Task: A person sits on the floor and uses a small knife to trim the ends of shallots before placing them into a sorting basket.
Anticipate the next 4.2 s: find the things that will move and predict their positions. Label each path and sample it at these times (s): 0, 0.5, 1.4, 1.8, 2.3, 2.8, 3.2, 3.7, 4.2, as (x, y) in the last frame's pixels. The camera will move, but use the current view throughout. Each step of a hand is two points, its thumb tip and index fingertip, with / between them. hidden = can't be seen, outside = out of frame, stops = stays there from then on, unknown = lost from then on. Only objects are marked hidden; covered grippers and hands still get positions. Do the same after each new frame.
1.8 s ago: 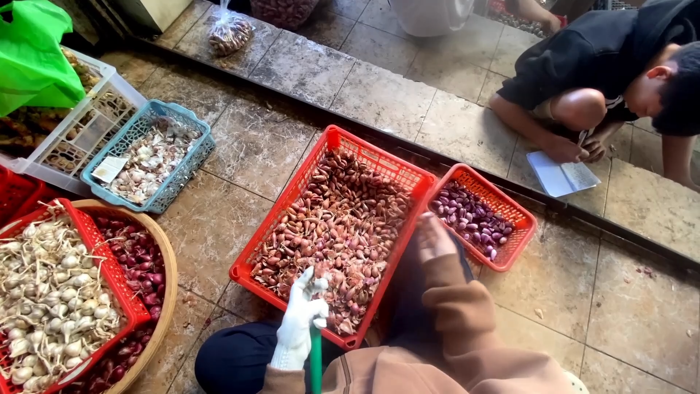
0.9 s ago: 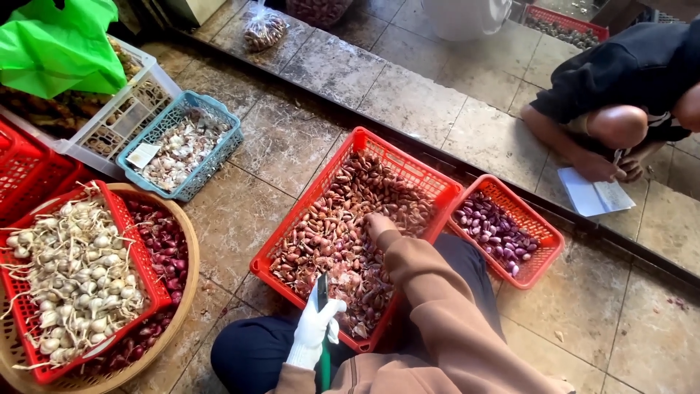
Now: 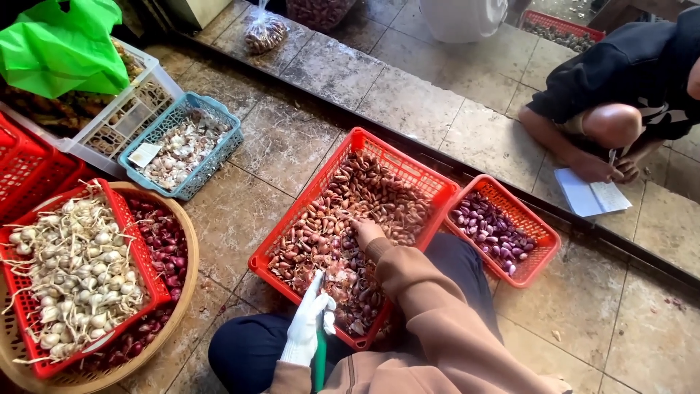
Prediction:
small green-handled knife: (320, 328) (333, 326) (339, 323) (335, 315) (344, 325) (347, 327) (347, 325) (344, 319) (347, 314)
left hand: (324, 296)/(320, 272) (345, 298)/(336, 260) (342, 290)/(346, 268) (340, 285)/(332, 260) (352, 295)/(350, 267) (359, 301)/(351, 262) stops
right hand: (358, 233)/(350, 225) (354, 267)/(348, 267) (355, 276)/(354, 268) (358, 273)/(353, 266) (359, 281)/(357, 273) (363, 272)/(361, 265) stops

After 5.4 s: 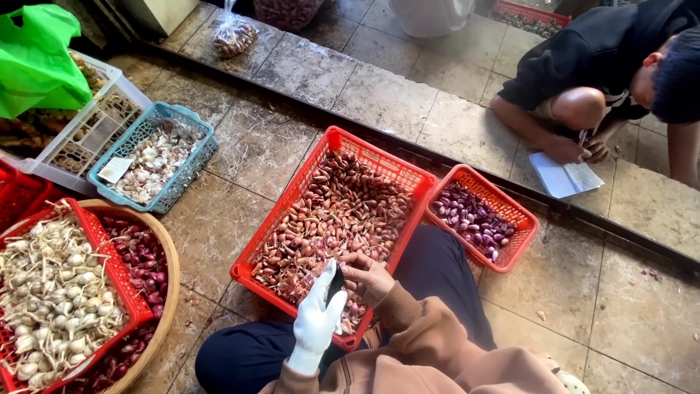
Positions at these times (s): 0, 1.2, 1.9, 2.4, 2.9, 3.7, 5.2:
small green-handled knife: (330, 311) (326, 325) (316, 329) (303, 338) (301, 335) (317, 328) (309, 326)
left hand: (340, 297)/(332, 264) (327, 292)/(314, 260) (321, 300)/(305, 264) (306, 309)/(292, 281) (303, 306)/(289, 278) (327, 303)/(321, 264) (313, 294)/(306, 259)
right hand: (345, 270)/(343, 259) (351, 263)/(350, 254) (425, 224)/(418, 220) (359, 227)/(355, 222) (341, 214)/(336, 226) (335, 277)/(331, 269) (339, 279)/(333, 272)

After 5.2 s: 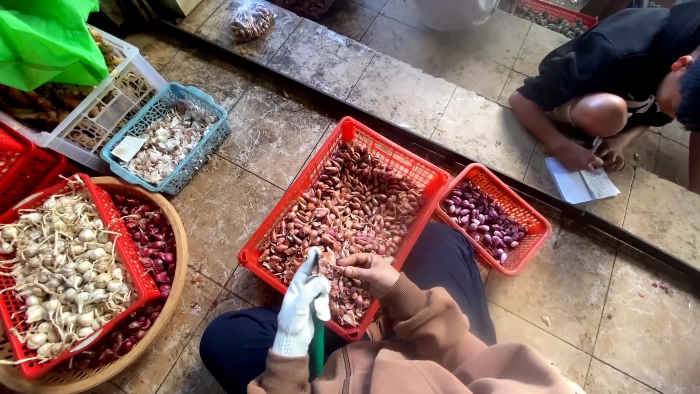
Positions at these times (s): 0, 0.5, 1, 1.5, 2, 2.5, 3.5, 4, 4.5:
small green-handled knife: (317, 315) (325, 325) (323, 319) (333, 325) (333, 329) (334, 322) (326, 322) (319, 322) (317, 322)
small reddish-purple shallot: (330, 262) (341, 264) (337, 269) (346, 261) (345, 260) (340, 263) (352, 255) hidden hidden
left hand: (322, 284)/(316, 249) (336, 295)/(334, 255) (327, 283)/(321, 255) (347, 301)/(341, 258) (344, 298)/(341, 257) (337, 293)/(332, 257) (328, 289)/(319, 253) (320, 287)/(313, 261) (320, 293)/(311, 268)
right hand: (348, 271)/(342, 263) (351, 268)/(351, 263) (345, 274)/(346, 268) (350, 269)/(350, 262) (348, 270)/(348, 263) (348, 268)/(345, 259) (356, 259)/(351, 245) (443, 214)/(441, 211) (380, 213)/(373, 205)

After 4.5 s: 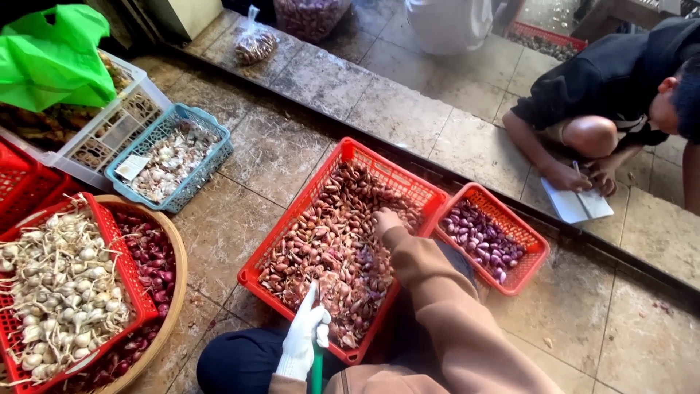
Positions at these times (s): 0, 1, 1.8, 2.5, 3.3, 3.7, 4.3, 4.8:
small green-handled knife: (317, 341) (321, 333) (328, 336) (332, 340) stops
left hand: (321, 311)/(312, 285) (330, 312)/(327, 281) (334, 310)/(335, 286) (339, 319)/(335, 285) (335, 317)/(336, 291) (331, 310)/(335, 285) (339, 315)/(336, 283) (337, 318)/(337, 287)
right hand: (381, 228)/(373, 221) (338, 290)/(332, 282) (340, 303)/(336, 294) (345, 293)/(343, 284) (342, 299)/(342, 292) (342, 295)/(340, 290) (343, 293)/(343, 286) (344, 295)/(344, 286)

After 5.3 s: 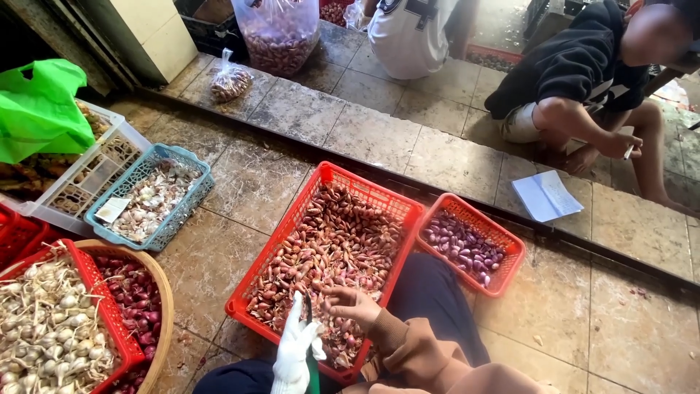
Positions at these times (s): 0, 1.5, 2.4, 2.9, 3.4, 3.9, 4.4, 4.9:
small green-handled knife: (311, 351) (320, 355) (323, 355) (318, 355) (325, 354) (323, 354) stops
left hand: (315, 326)/(303, 297) (326, 332)/(320, 299) (329, 338)/(324, 305) (320, 329)/(315, 300) (331, 337)/(322, 302) (330, 333)/(322, 301) (330, 335)/(323, 301) (322, 329)/(314, 299)

